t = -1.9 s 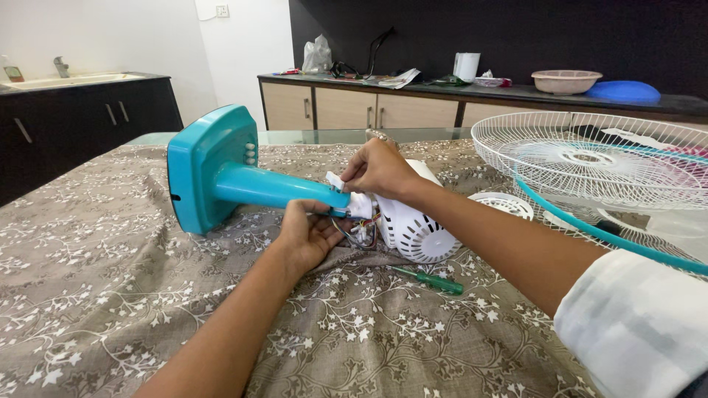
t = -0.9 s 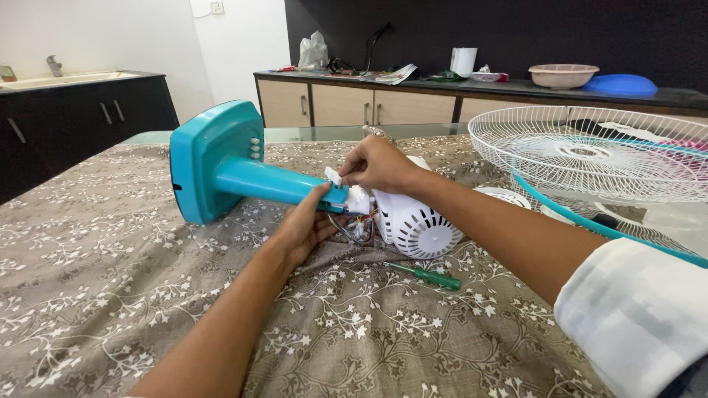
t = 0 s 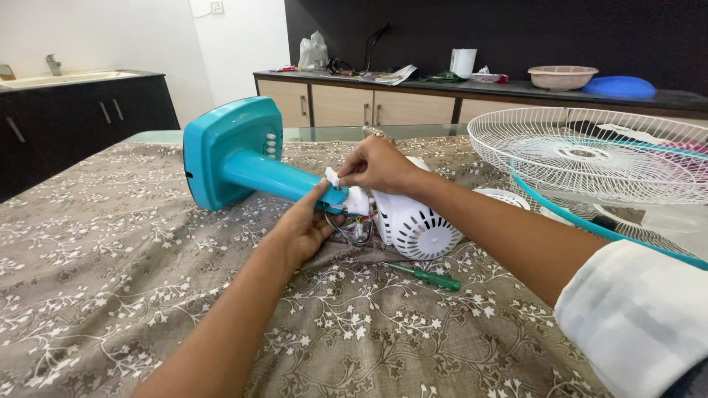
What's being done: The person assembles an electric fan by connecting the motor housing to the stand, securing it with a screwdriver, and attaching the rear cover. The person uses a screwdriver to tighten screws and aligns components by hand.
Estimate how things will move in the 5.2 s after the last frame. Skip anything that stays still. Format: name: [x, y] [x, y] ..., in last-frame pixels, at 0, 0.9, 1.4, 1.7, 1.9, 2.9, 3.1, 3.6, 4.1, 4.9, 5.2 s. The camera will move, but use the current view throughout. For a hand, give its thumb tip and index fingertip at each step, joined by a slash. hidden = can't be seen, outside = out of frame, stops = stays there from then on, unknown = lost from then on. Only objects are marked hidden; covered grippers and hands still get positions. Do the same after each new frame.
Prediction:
right hand: [343, 186]/[342, 177] [346, 190]/[341, 180] [345, 187]/[344, 178] [345, 187]/[343, 179] [344, 187]/[343, 180] [346, 190]/[343, 181] [347, 192]/[346, 183] [345, 193]/[344, 184] [365, 157]/[361, 151] [484, 256]/[477, 240] [487, 261]/[482, 247]

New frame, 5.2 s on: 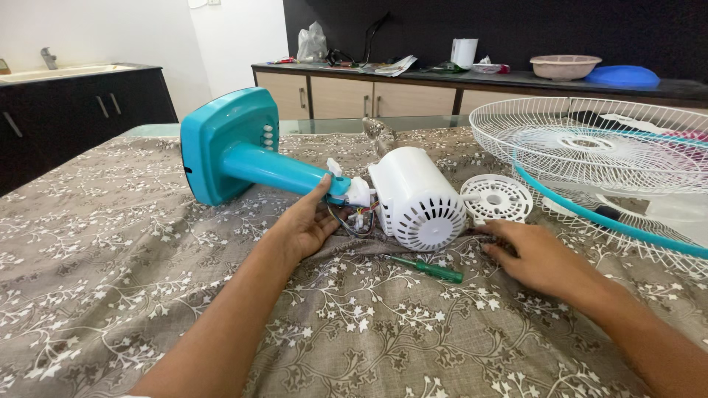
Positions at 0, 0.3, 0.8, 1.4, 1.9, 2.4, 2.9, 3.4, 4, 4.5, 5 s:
green screwdriver: [430, 269] [426, 278] [408, 282] [431, 215] [378, 138] [363, 137] [355, 141] stops
left hand: [328, 176]/[334, 190] [329, 176]/[334, 190] [328, 176]/[335, 191] [326, 176]/[334, 190] [326, 175]/[332, 190] [327, 177]/[334, 192] [313, 173]/[330, 191] stops
right hand: [486, 252]/[481, 239] [466, 290]/[464, 245] [434, 311]/[404, 293] [437, 228]/[438, 214] [369, 121]/[379, 132] [357, 122]/[366, 130] [350, 129]/[358, 133] [346, 136]/[354, 136] stops

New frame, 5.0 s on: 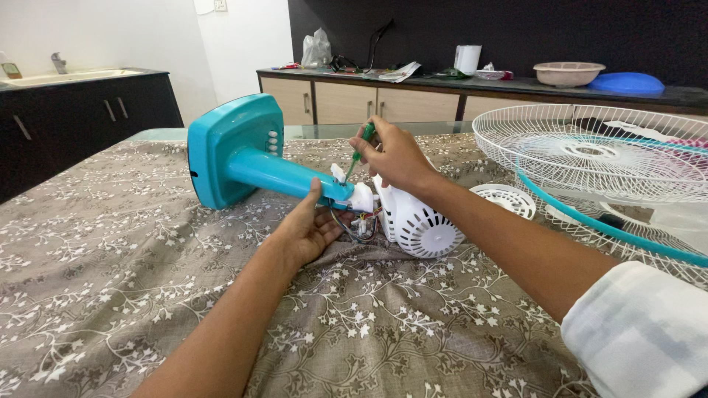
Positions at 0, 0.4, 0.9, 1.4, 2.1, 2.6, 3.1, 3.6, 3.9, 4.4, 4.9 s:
green screwdriver: [360, 150] [358, 150] [354, 152] [352, 146] stops
right hand: [351, 142]/[359, 143] [351, 143]/[359, 134] [349, 141]/[345, 126] [344, 133]/[345, 121] [347, 131]/[342, 116] [347, 132]/[345, 118] [349, 132]/[346, 118] [350, 134]/[343, 119] [347, 136]/[347, 123] [347, 139]/[343, 122] [344, 139]/[341, 124]

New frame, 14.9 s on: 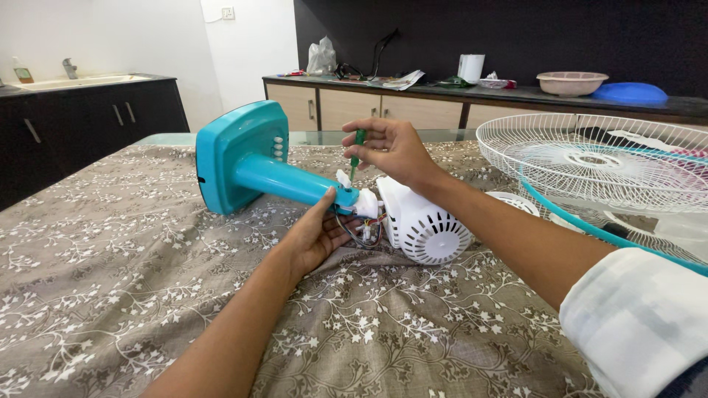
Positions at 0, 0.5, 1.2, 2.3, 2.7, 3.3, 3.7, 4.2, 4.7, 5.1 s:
white fan motor housing: [425, 217] [425, 217] [425, 217] [422, 205] [421, 198] [422, 199] [421, 198] [417, 196] stops
green screwdriver: [355, 156] [355, 157] [356, 156] [383, 170] [381, 169] [376, 166] [378, 162] [386, 166] [442, 154] [429, 160]
right hand: [355, 150]/[345, 130] [354, 150]/[350, 137] [353, 149]/[349, 136] [377, 173]/[381, 163] [377, 174]/[377, 163] [379, 171]/[375, 160] [379, 167]/[378, 155] [391, 157]/[393, 154] [441, 154]/[446, 149] [433, 181]/[431, 169]

